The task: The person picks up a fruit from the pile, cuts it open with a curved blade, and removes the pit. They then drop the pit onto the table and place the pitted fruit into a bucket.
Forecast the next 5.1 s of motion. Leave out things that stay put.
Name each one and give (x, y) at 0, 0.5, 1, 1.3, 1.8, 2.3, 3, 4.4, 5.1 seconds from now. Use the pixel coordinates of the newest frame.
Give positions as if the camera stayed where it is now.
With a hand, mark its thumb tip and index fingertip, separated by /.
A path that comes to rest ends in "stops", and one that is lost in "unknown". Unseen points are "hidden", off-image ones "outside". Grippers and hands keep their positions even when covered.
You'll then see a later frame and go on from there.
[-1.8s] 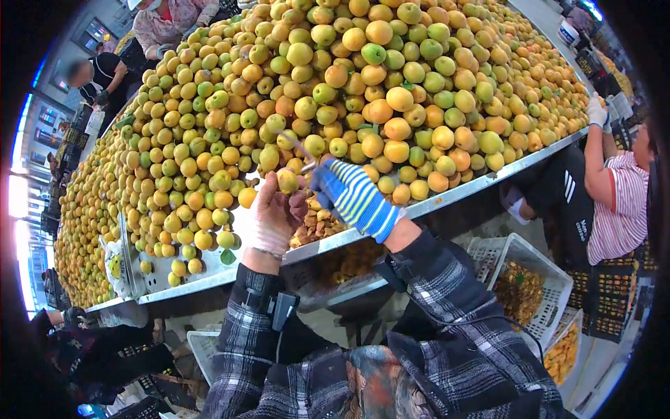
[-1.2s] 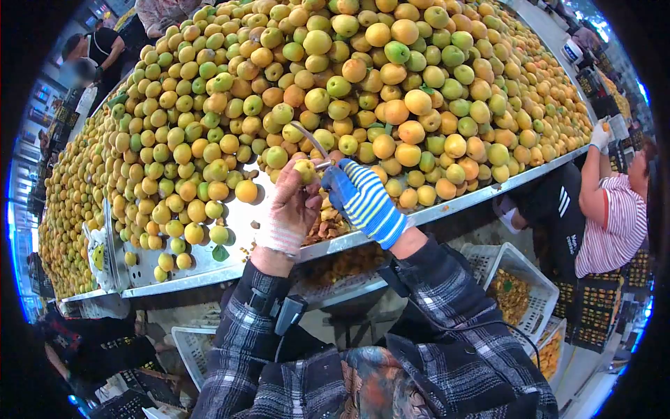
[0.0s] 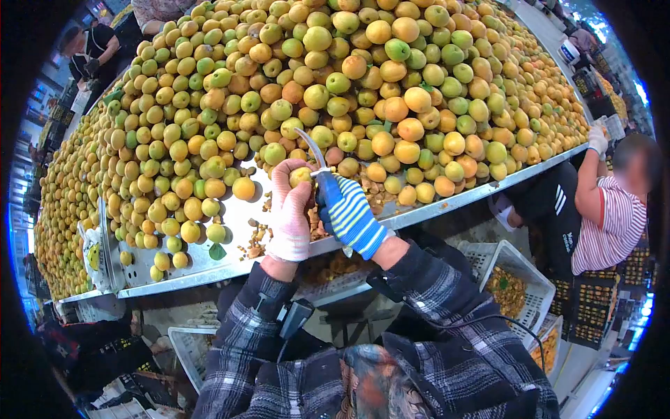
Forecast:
curved knife with red handle: (322, 171) (318, 179) (322, 185) (320, 181) (313, 175) (308, 184) (313, 183) (312, 186) (336, 154)
yellow-green apricot: (300, 177) (299, 169) (297, 172) (297, 176) (290, 163) (284, 168) (277, 168) (258, 173) (295, 172)
left hand: (307, 186)/(305, 165) (296, 174)/(301, 148) (294, 181)/(292, 150) (299, 183)/(291, 148) (285, 164)/(292, 156) (268, 162)/(291, 153) (289, 168)/(285, 150) (247, 168)/(261, 160) (287, 173)/(287, 150)
right hand: (324, 171)/(321, 192) (318, 182)/(321, 195) (316, 201)/(321, 190) (321, 192)/(329, 195) (311, 187)/(322, 185) (305, 193)/(319, 188) (306, 195)/(318, 189) (312, 204)/(328, 200) (323, 172)/(334, 170)

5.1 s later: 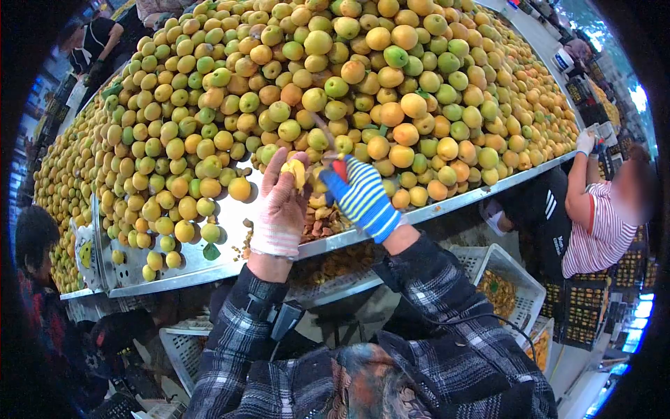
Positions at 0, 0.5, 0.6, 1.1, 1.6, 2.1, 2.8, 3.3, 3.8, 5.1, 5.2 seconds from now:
curved knife with red handle: (334, 156) (387, 133) (391, 134) (410, 140) (411, 137) (406, 142) (389, 124) (365, 138) (354, 143) (319, 167) (318, 169)
yellow-green apricot: (294, 173) (314, 203) (322, 205) (350, 207) (340, 199) (350, 202) (339, 239) hidden hidden hidden hidden
yellow-orange apricot: (240, 189) (240, 189) (240, 189) (240, 189) (240, 189) (240, 189) (240, 189) (240, 189) (247, 181) (296, 176) (296, 177)
left hand: (287, 173)/(286, 151) (294, 176)/(320, 177) (295, 177)/(329, 190) (349, 195)/(349, 179) (352, 199)/(342, 184) (361, 201)/(347, 185) (335, 210)/(349, 221) (316, 268)/(322, 271) (261, 181)/(239, 178) (299, 179)/(302, 159) (298, 179)/(302, 160)
right hand: (321, 173)/(331, 172) (363, 133)/(362, 153) (372, 129)/(369, 152) (386, 128)/(382, 150) (390, 125)/(378, 145) (401, 126)/(389, 155) (382, 122)/(375, 144) (360, 143)/(358, 152) (350, 152)/(359, 157) (318, 177)/(326, 171) (315, 178)/(325, 174)

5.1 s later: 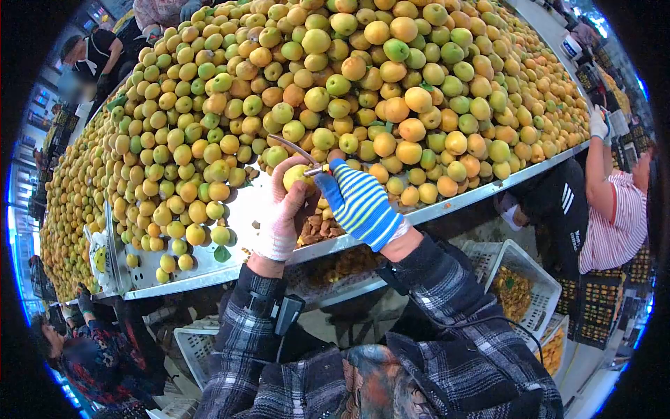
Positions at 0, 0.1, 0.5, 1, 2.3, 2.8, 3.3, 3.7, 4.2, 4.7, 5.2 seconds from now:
curved knife with red handle: (320, 169) (319, 170) (316, 176) (305, 183) (316, 184) (314, 188) (302, 195) (325, 176) (334, 161) (392, 131) (403, 131)
yellow-orange apricot: (297, 178) (297, 180) (292, 185) (286, 174) (292, 173) (292, 175) (282, 178) (315, 186) (293, 180) (325, 199) (351, 210)
left hand: (298, 182)/(303, 161) (297, 182)/(303, 162) (306, 188)/(296, 166) (276, 176)/(288, 151) (303, 175)/(290, 151) (307, 178)/(296, 153) (285, 181)/(285, 162) (307, 189)/(316, 171) (282, 180)/(291, 147) (320, 192)/(324, 175) (325, 183)/(345, 188)
right hand: (319, 179)/(328, 172) (316, 180)/(327, 175) (306, 186)/(321, 189) (304, 192)/(305, 197) (312, 194)/(328, 194) (310, 199)/(325, 194) (305, 218)/(307, 210) (314, 201)/(323, 170) (319, 182)/(334, 177) (366, 129)/(366, 147) (380, 122)/(378, 145)

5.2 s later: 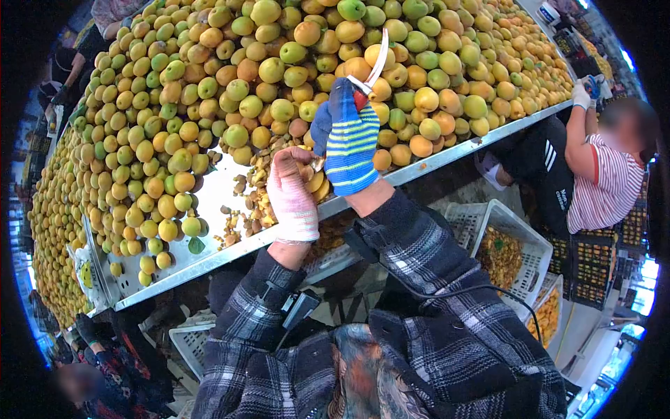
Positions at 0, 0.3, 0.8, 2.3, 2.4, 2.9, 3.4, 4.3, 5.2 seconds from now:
curved knife with red handle: (361, 88) (360, 99) (375, 88) (316, 99) (306, 106) (280, 130) (275, 138) (278, 150) (281, 153)
yellow-orange apricot: (313, 180) (311, 180) (290, 184) hidden hidden hidden hidden hidden hidden
yellow-green apricot: (237, 136) (237, 136) (237, 136) (234, 145) (237, 150) (255, 146) (255, 151) (248, 142) (254, 143)
left hand: (280, 154)/(306, 158) (280, 156)/(301, 153) (259, 149)/(289, 158) (215, 151)/(233, 122) (219, 155)/(235, 127) (240, 153)/(249, 123) (244, 154)/(253, 131) (235, 145)/(243, 118) (249, 143)/(241, 118)
right hand: (334, 81)/(335, 106) (350, 84)/(343, 120) (369, 73)/(358, 109) (315, 103)/(308, 123) (306, 113)/(304, 126) (279, 140)/(289, 140) (278, 147)/(287, 148) (276, 154)/(282, 166) (280, 163)/(299, 163)

